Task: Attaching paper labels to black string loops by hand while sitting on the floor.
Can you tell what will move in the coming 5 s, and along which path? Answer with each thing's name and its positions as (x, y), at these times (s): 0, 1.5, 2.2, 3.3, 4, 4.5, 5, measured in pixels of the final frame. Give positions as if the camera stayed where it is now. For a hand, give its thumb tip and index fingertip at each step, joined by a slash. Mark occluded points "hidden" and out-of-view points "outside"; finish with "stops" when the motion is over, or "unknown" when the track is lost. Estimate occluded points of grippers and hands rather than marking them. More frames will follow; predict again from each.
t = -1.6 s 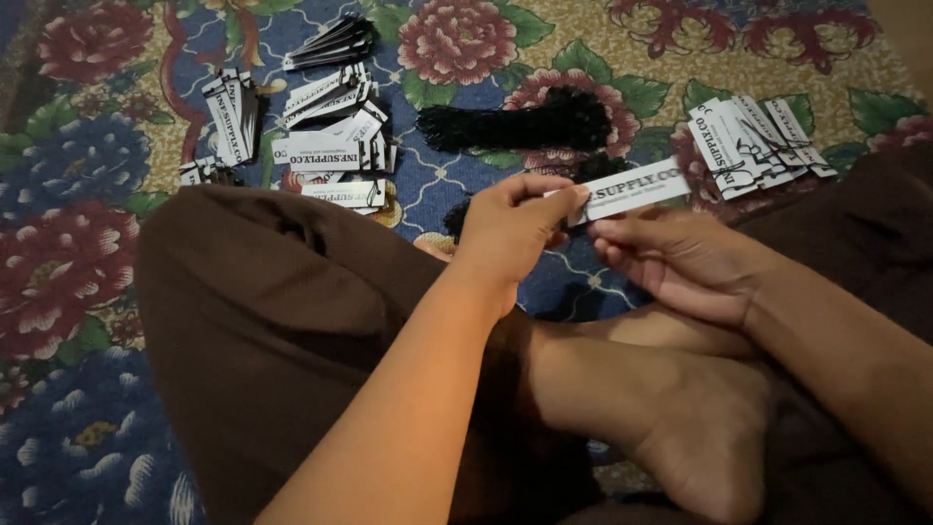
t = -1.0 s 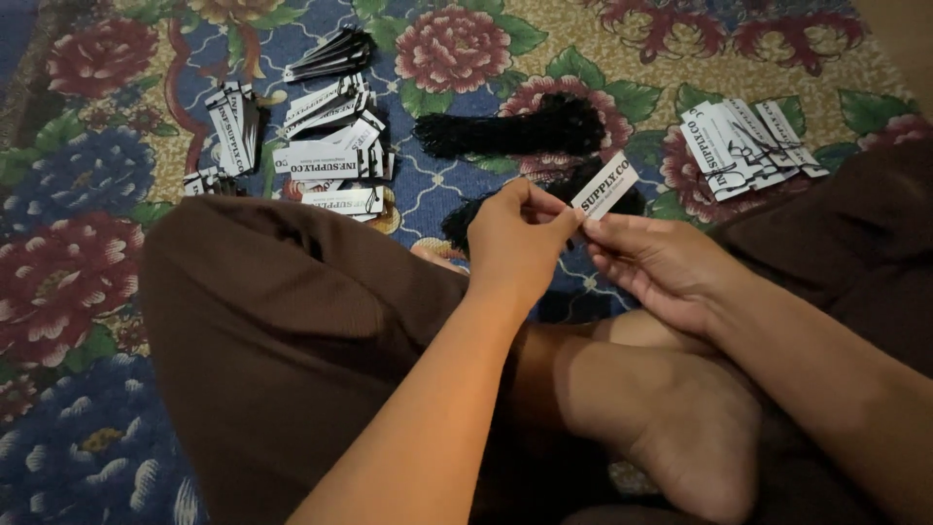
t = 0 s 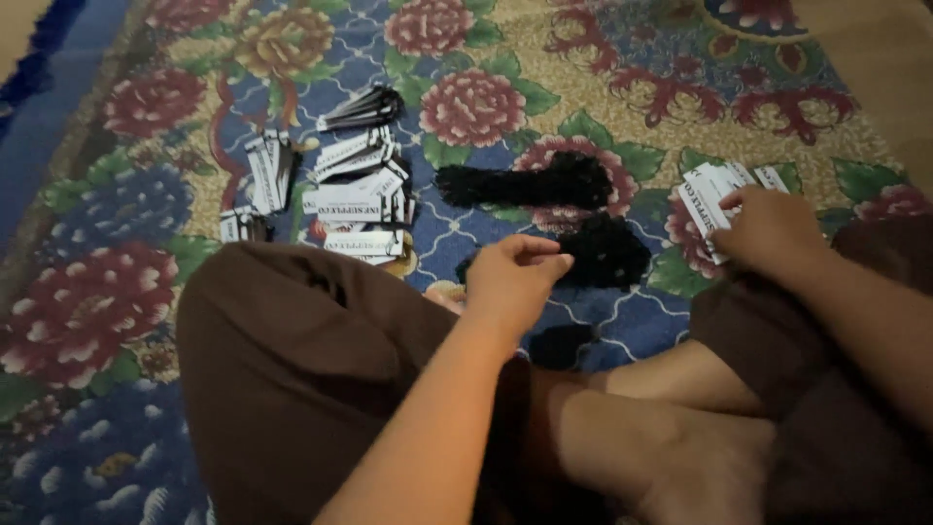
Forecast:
white printed paper label: (363, 244) (388, 176) (576, 301) (637, 260) (648, 242) (600, 217) (653, 231)
left hand: (561, 264)/(555, 255) (409, 196)/(391, 171) (557, 282)/(542, 277) (602, 258)/(594, 251) (612, 257)/(603, 258) (572, 230)/(561, 237) (612, 252)/(596, 248)
right hand: (722, 241)/(733, 213) (633, 290)/(640, 285) (631, 270)/(634, 274) (616, 287)/(617, 254) (637, 275)/(617, 259) (602, 286)/(591, 280) (610, 304)/(596, 277)

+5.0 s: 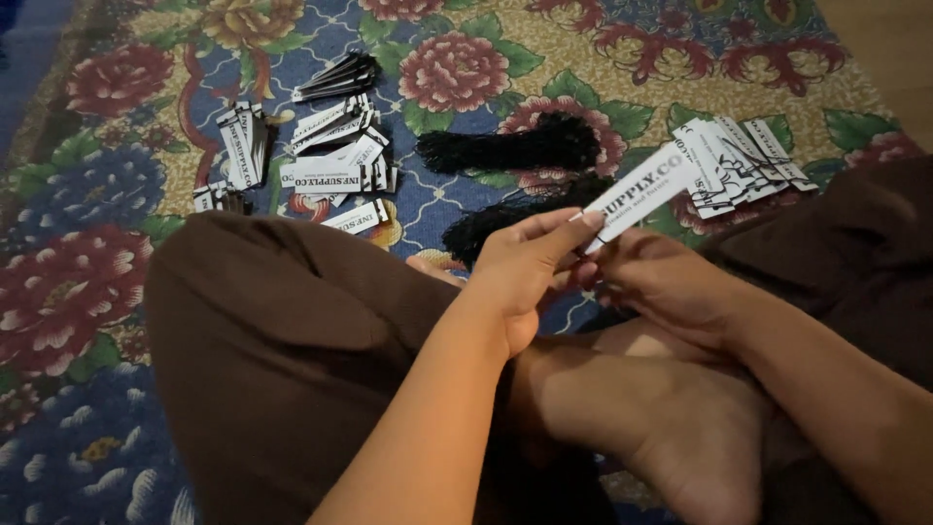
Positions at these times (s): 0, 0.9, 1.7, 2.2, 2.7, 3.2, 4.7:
white printed paper label: (639, 195) (607, 246) (590, 173) (584, 219) (606, 191) (685, 157) (694, 162)
left hand: (597, 221)/(581, 219) (594, 249)/(575, 239) (557, 195)/(547, 205) (561, 228)/(558, 229) (575, 219)/(576, 224) (597, 245)/(606, 234) (366, 214)/(356, 207)
right hand: (598, 276)/(582, 250) (627, 221)/(617, 217) (594, 229)/(583, 241) (581, 255)/(577, 266) (595, 229)/(594, 225) (716, 157)/(715, 160) (659, 191)/(662, 180)

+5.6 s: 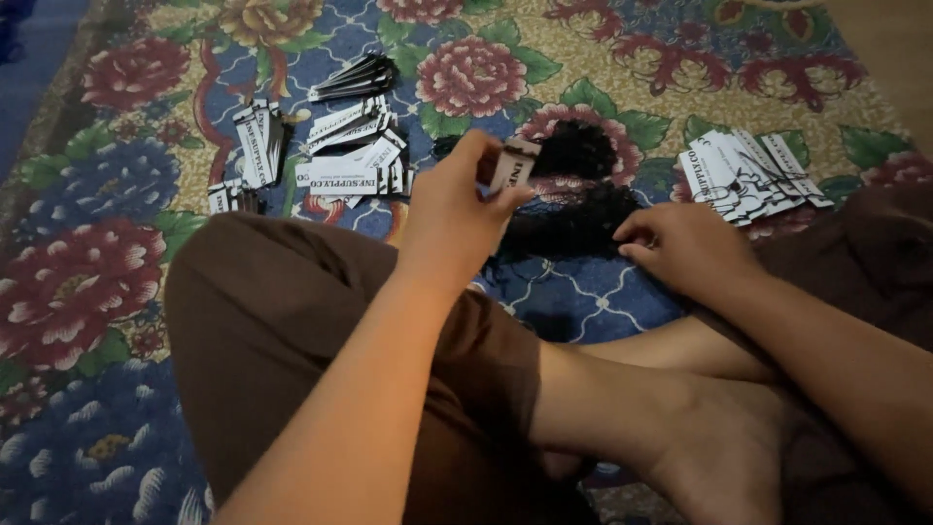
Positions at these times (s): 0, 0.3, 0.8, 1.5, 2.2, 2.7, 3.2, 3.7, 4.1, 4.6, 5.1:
white printed paper label: (512, 171) (533, 203) (583, 222) (592, 236) (644, 254) (646, 227) (598, 221) (659, 267) (664, 250) (631, 205) (634, 198)
left hand: (533, 185)/(504, 165) (544, 188)/(515, 184) (558, 219)/(554, 214) (581, 226)/(565, 222) (613, 240)/(603, 237) (603, 217)/(593, 216) (569, 211)/(556, 208) (625, 254)/(621, 254) (626, 240)/(630, 239) (597, 212)/(580, 220) (592, 219)/(568, 228)
right hand: (633, 254)/(627, 244) (624, 239)/(634, 234) (646, 221)/(644, 221) (604, 281)/(597, 270) (643, 249)/(632, 225) (629, 260)/(603, 232) (613, 263)/(602, 262) (653, 248)/(642, 244) (652, 242)/(629, 247) (631, 233)/(628, 236) (625, 229)/(623, 235)

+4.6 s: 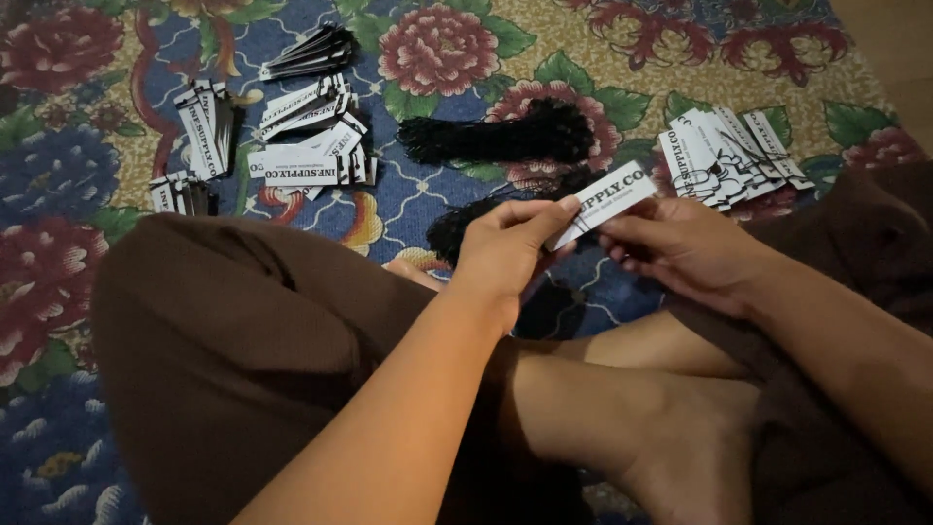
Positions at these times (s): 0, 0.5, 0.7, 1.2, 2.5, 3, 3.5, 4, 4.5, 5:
white printed paper label: (601, 204) (611, 199) (611, 209) (707, 177) (681, 178) stops
white printed paper label: (302, 168) (302, 168) (302, 168) (302, 168) (314, 111) (370, 121) (432, 148) (454, 191) (567, 260) (569, 213)
left hand: (572, 203)/(554, 211) (567, 210)/(543, 221) (586, 234)/(568, 242) (575, 232)/(557, 235) (314, 138)/(291, 118) (404, 145)/(371, 140) (466, 161)/(432, 151) (472, 150)/(436, 148) (545, 241)/(544, 245) (552, 218)/(536, 228)
right hand: (609, 224)/(606, 227) (602, 220)/(600, 225) (610, 201)/(604, 199) (717, 165)/(731, 161) (636, 199)/(633, 183) (573, 240)/(571, 230) (543, 253)/(537, 240) (586, 234)/(593, 227) (585, 221)/(587, 211) (573, 276)/(566, 262)

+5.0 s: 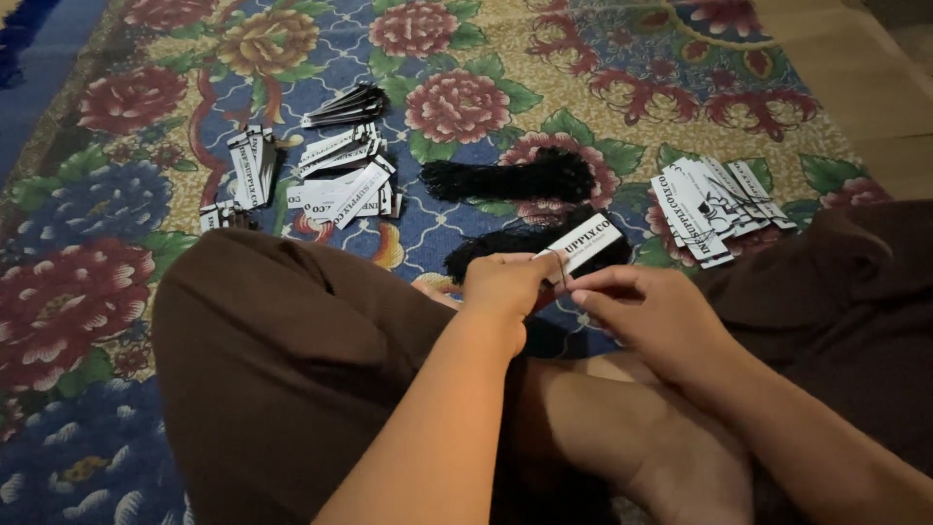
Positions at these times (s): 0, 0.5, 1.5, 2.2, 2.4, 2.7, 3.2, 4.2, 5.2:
white printed paper label: (579, 245) (566, 234) (641, 287) (579, 245) (566, 258) (629, 299) (618, 250) (687, 213) (670, 183)
white printed paper label: (360, 193) (360, 193) (360, 193) (360, 193) (360, 193) (360, 193) (360, 193) (360, 193) (362, 158)
left hand: (562, 251)/(546, 261) (534, 228)/(536, 235) (602, 289)/(602, 291) (555, 254)/(538, 244) (550, 255)/(544, 247) (592, 297)/(593, 284) (578, 257)/(581, 247) (570, 256)/(560, 256) (358, 199)/(348, 192)
right hand: (582, 303)/(575, 291) (590, 308)/(579, 297) (637, 260)/(620, 243) (599, 300)/(573, 305) (586, 298)/(578, 296) (623, 277)/(617, 276) (634, 266)/(612, 265) (701, 210)/(717, 221) (661, 210)/(657, 199)

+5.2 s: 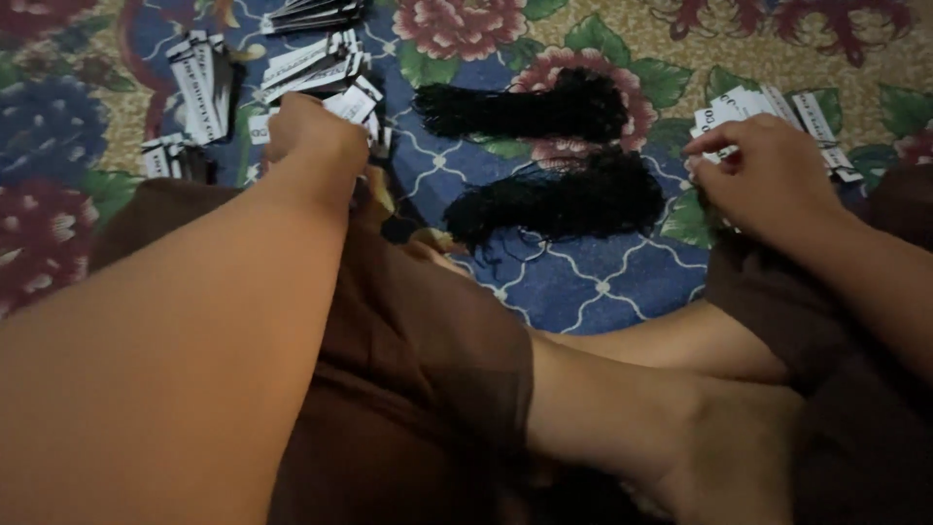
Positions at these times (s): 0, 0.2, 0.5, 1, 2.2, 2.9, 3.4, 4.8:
white printed paper label: (350, 105) (354, 105) (360, 104) (369, 73) (646, 271) (705, 229) (754, 259) (639, 269)
left hand: (347, 154)/(335, 145) (350, 143)/(338, 125) (344, 131)/(332, 125) (368, 82)/(355, 80) (586, 247)/(575, 241) (618, 218)/(606, 213) (646, 247)/(642, 242) (598, 237)/(601, 226)
right hand: (704, 170)/(699, 157) (694, 168)/(684, 158) (685, 179)/(667, 170) (638, 245)/(625, 228) (645, 226)/(653, 218) (682, 243)/(669, 217) (680, 234)/(647, 219) (642, 245)/(634, 251)

